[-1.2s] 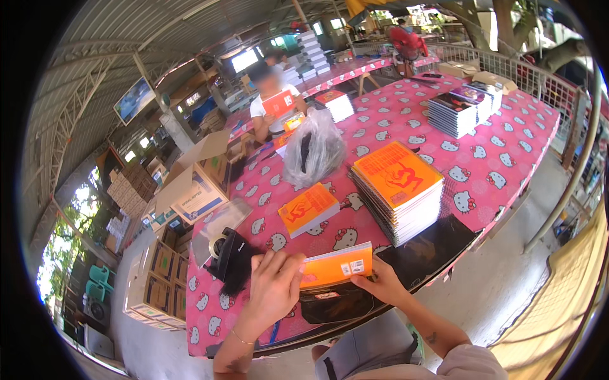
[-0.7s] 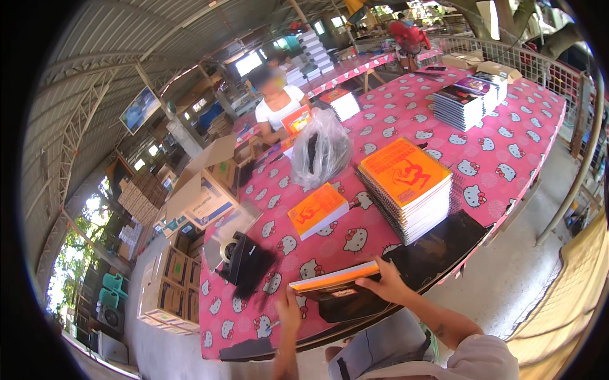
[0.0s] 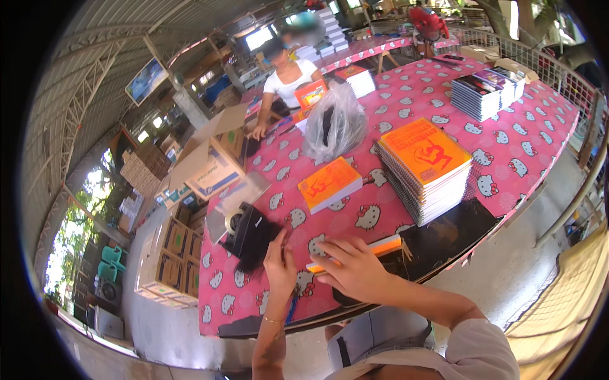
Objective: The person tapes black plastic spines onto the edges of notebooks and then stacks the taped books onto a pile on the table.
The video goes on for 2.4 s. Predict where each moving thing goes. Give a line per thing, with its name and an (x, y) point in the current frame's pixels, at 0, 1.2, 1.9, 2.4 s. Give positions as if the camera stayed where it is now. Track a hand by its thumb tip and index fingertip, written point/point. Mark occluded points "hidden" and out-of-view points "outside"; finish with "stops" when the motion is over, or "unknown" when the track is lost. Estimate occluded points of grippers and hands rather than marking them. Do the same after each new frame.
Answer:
left hand: (289, 244)/(287, 234) (303, 264)/(304, 270) (315, 266)/(310, 254) (322, 262)/(309, 244)
right hand: (327, 275)/(322, 253) (320, 268)/(323, 261) (326, 265)/(325, 258) (343, 260)/(338, 253)

